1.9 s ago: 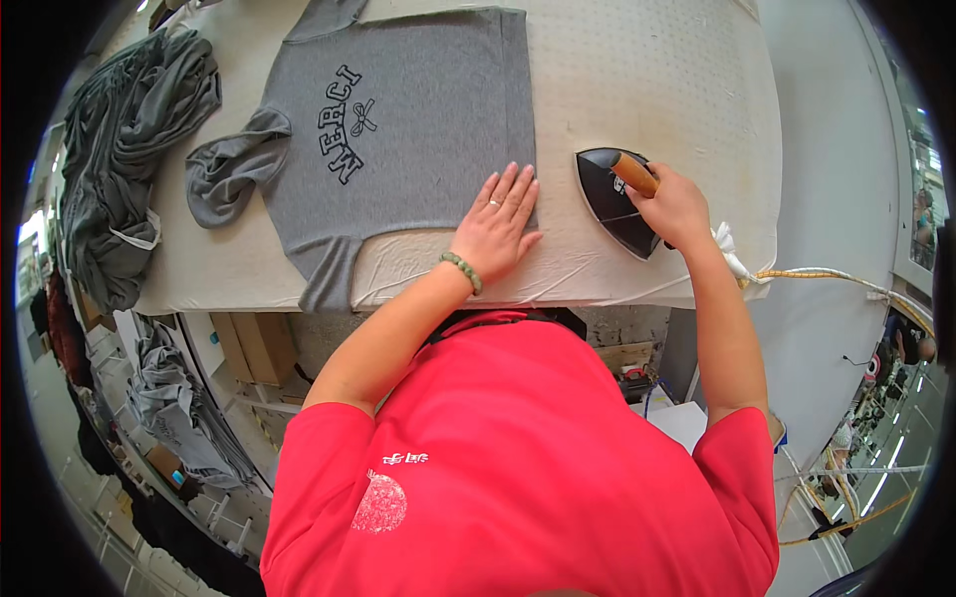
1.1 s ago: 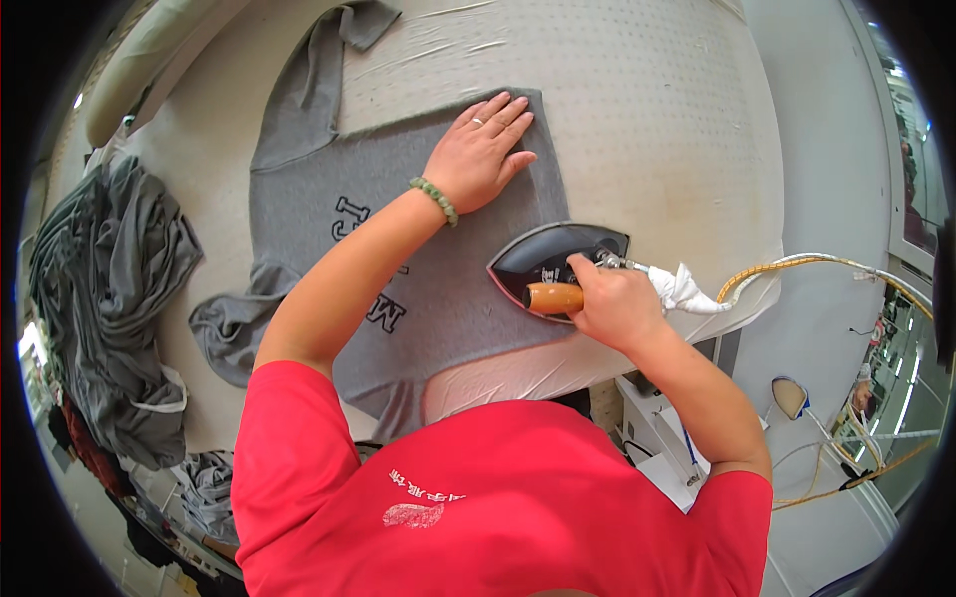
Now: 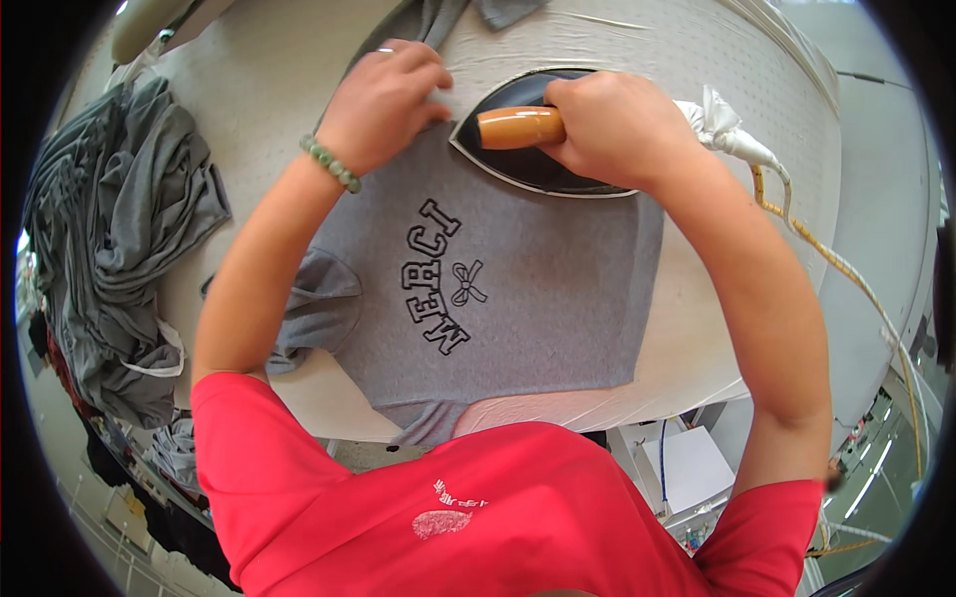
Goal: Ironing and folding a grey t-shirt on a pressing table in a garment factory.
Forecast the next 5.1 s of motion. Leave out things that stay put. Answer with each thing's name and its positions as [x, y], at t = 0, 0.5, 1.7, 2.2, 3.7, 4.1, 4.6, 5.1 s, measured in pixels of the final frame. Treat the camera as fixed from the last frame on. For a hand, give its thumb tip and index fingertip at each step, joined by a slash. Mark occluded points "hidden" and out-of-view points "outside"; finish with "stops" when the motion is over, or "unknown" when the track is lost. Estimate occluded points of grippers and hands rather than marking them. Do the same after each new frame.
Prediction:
black steam iron with wooden handle: [541, 131] [493, 191] [550, 160] [666, 180] [707, 289] [603, 314] [687, 188] [672, 364]
left hand: [445, 103]/[440, 81] [354, 118]/[359, 97] [309, 106]/[318, 87] [449, 99]/[444, 95] [596, 303]/[594, 232] [515, 409]/[511, 393] [475, 432]/[480, 416] [462, 384]/[471, 371]
right hand: [560, 136]/[571, 117] [491, 206]/[542, 177] [529, 128]/[577, 141] [688, 151]/[704, 164] [725, 273]/[728, 294] [615, 306]/[634, 281] [682, 146]/[701, 164] [683, 369]/[689, 339]

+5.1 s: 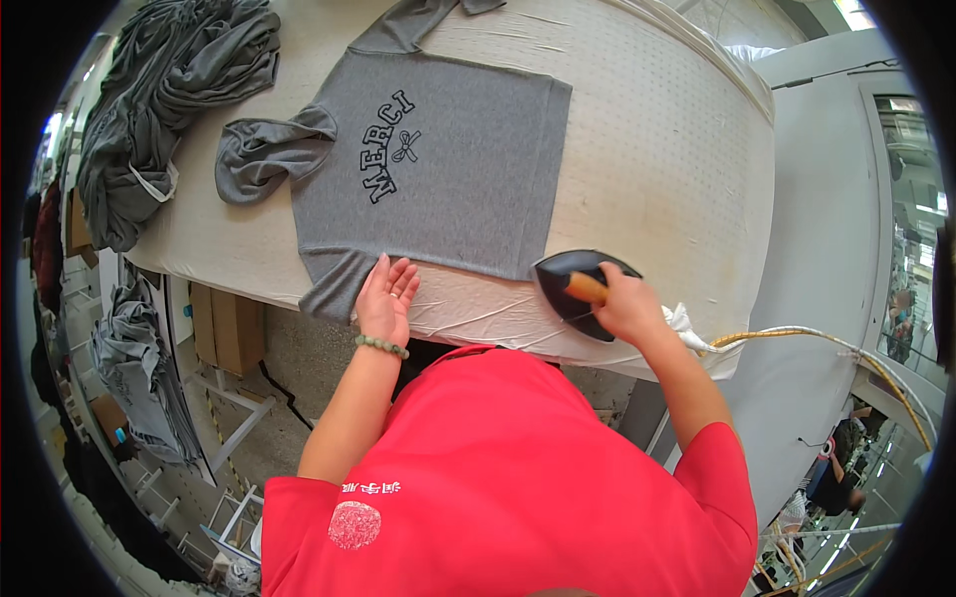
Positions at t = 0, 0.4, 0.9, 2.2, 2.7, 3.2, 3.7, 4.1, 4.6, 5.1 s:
black steam iron with wooden handle: [584, 291] [641, 267] [649, 272] stops
grey MERCI hoodie: [426, 157] [418, 162] [338, 285] [264, 547] [182, 503] [113, 477] [129, 408] [130, 420] [114, 439] [93, 410]
left hand: [379, 258]/[391, 261] [366, 223]/[378, 244] [278, 408]/[274, 377] outside/[237, 576] [208, 544]/[219, 541] [147, 517]/[150, 505] [136, 432]/[138, 423] [129, 441]/[129, 431] [131, 463]/[131, 456] [83, 460]/[84, 454]
right hand: [596, 299]/[604, 273] [645, 238]/[658, 218] [398, 200]/[417, 201] [286, 469]/[299, 466] [173, 410]/[179, 411] [72, 402]/[77, 399] [121, 354]/[119, 347] [153, 364]/[156, 355] [124, 374]/[125, 374] unknown

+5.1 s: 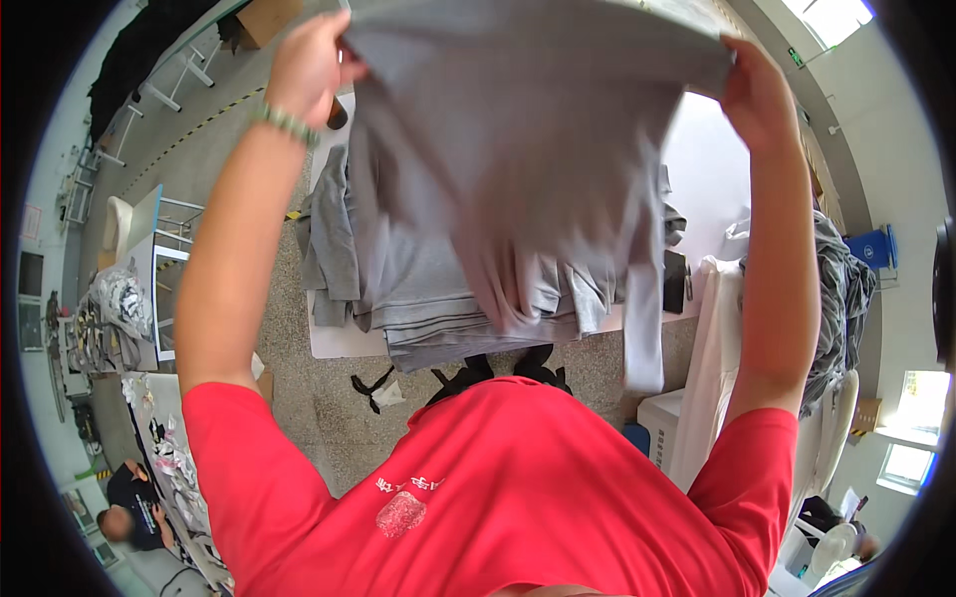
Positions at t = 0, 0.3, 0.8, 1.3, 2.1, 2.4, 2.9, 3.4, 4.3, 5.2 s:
grey MERCI hoodie: [515, 134] [522, 20] [481, 224] [500, 230] [596, 259] stops
grey MERCI hoodie: hidden hidden hidden hidden [822, 336] [822, 336] [822, 336] [831, 332] [731, 533] [830, 519]
left hand: [341, 13]/[359, 21] outside [391, 281]/[386, 293] [396, 296]/[381, 310] [733, 532]/[741, 519] outside [857, 426]/[862, 417] [837, 361]/[836, 346] [741, 551]/[739, 541] [847, 533]/[849, 536]
right hand: [733, 32]/[711, 29] outside [557, 286]/[557, 292] [549, 297]/[554, 299] [599, 458]/[598, 459] [584, 533]/[578, 533] [562, 543]/[556, 541] [653, 561]/[651, 558] [744, 582]/[750, 574] outside

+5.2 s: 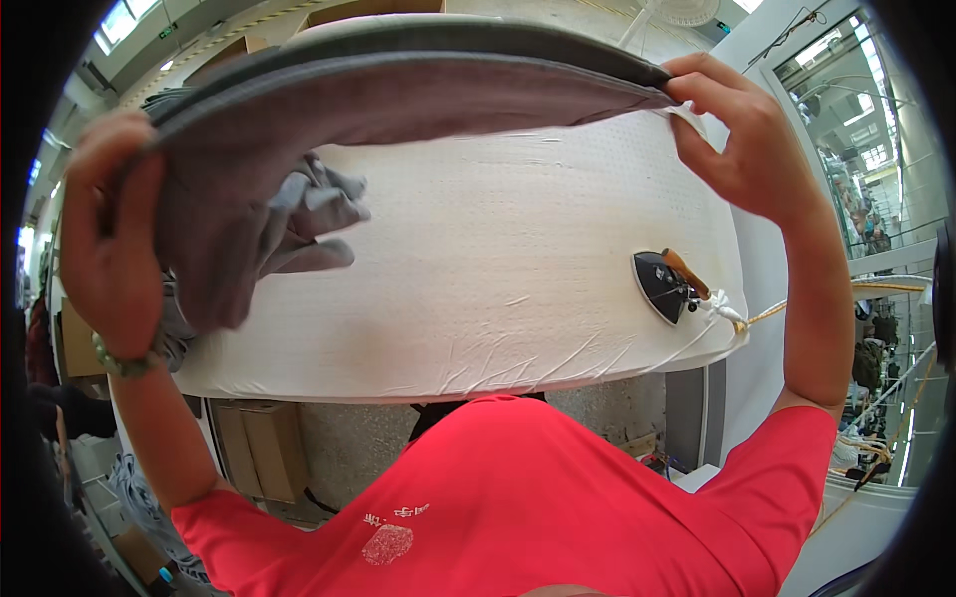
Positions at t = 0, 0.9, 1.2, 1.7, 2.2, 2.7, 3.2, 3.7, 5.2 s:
grey MERCI hoodie: [284, 142] [346, 299] [371, 282] [373, 208] [432, 295] [433, 302] [448, 297] [435, 298] [440, 302]
left hand: [167, 156]/[160, 140] [375, 304]/[358, 295] [340, 329]/[311, 304] [350, 230]/[339, 221] [480, 343]/[478, 338] [523, 280]/[518, 256] [487, 338]/[483, 327] [479, 351]/[481, 334] [503, 311]/[504, 307]
right hand: [679, 116]/[673, 104] [683, 145]/[699, 143] [682, 122]/[680, 112] [556, 112]/[555, 104] [590, 247]/[585, 242] [558, 233]/[567, 220] [541, 294]/[537, 288] [539, 293]/[531, 286] [571, 260]/[562, 256]

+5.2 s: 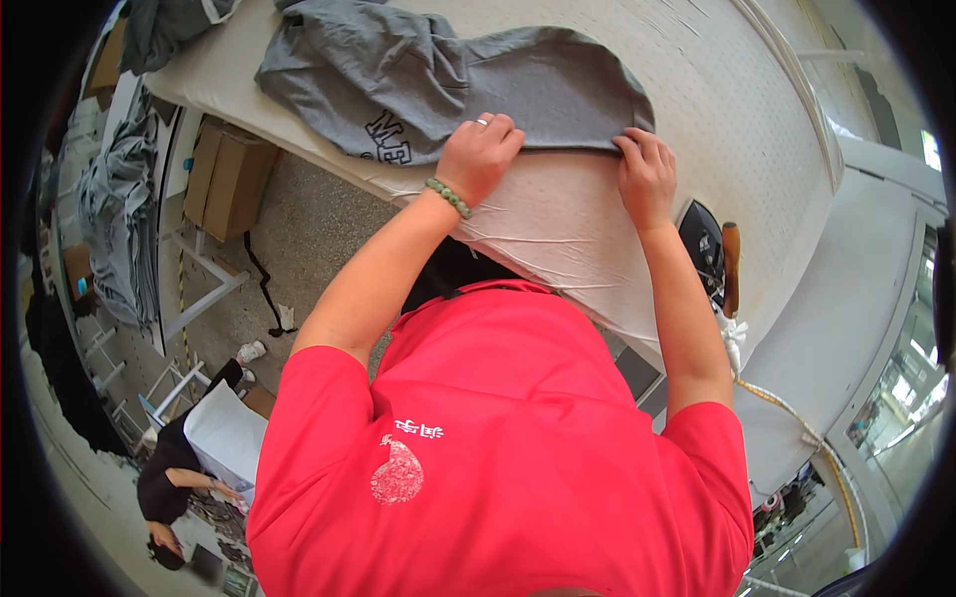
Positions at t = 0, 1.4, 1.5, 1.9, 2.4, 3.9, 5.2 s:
black steam iron with wooden handle: [708, 254] [708, 254] [708, 254] [708, 254] [696, 250] [546, 190] [708, 239]
left hand: [506, 144]/[509, 139] [520, 176]/[538, 152] [512, 181]/[531, 155] [598, 189]/[628, 151] [602, 210]/[628, 170] [452, 34]/[450, 20] [632, 143]/[635, 128]
right hand: [624, 150]/[617, 137] [552, 174]/[567, 141] [561, 173]/[574, 140] [638, 151]/[644, 157] [722, 219]/[744, 205] [558, 178]/[585, 170] [727, 234]/[729, 244]

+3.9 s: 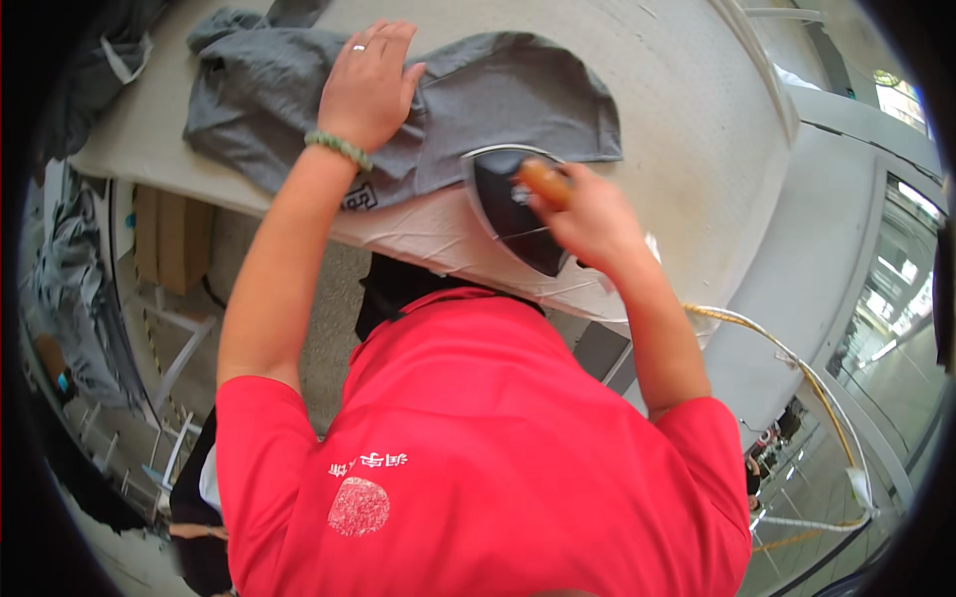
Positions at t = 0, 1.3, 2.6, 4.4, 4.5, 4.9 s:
black steam iron with wooden handle: [523, 203] [677, 220] [666, 129] [698, 178] stops
grey MERCI hoodie: [418, 119] [404, 111] [310, 94] hidden outside [394, 78]
left hand: [414, 52]/[411, 36] [604, 142]/[606, 126] [374, 125]/[381, 135] unknown
right hand: [540, 197]/[563, 181] [698, 216]/[700, 225] [651, 91]/[665, 91] [722, 78]/[738, 45] [717, 136]/[732, 104] [618, 216]/[632, 218]

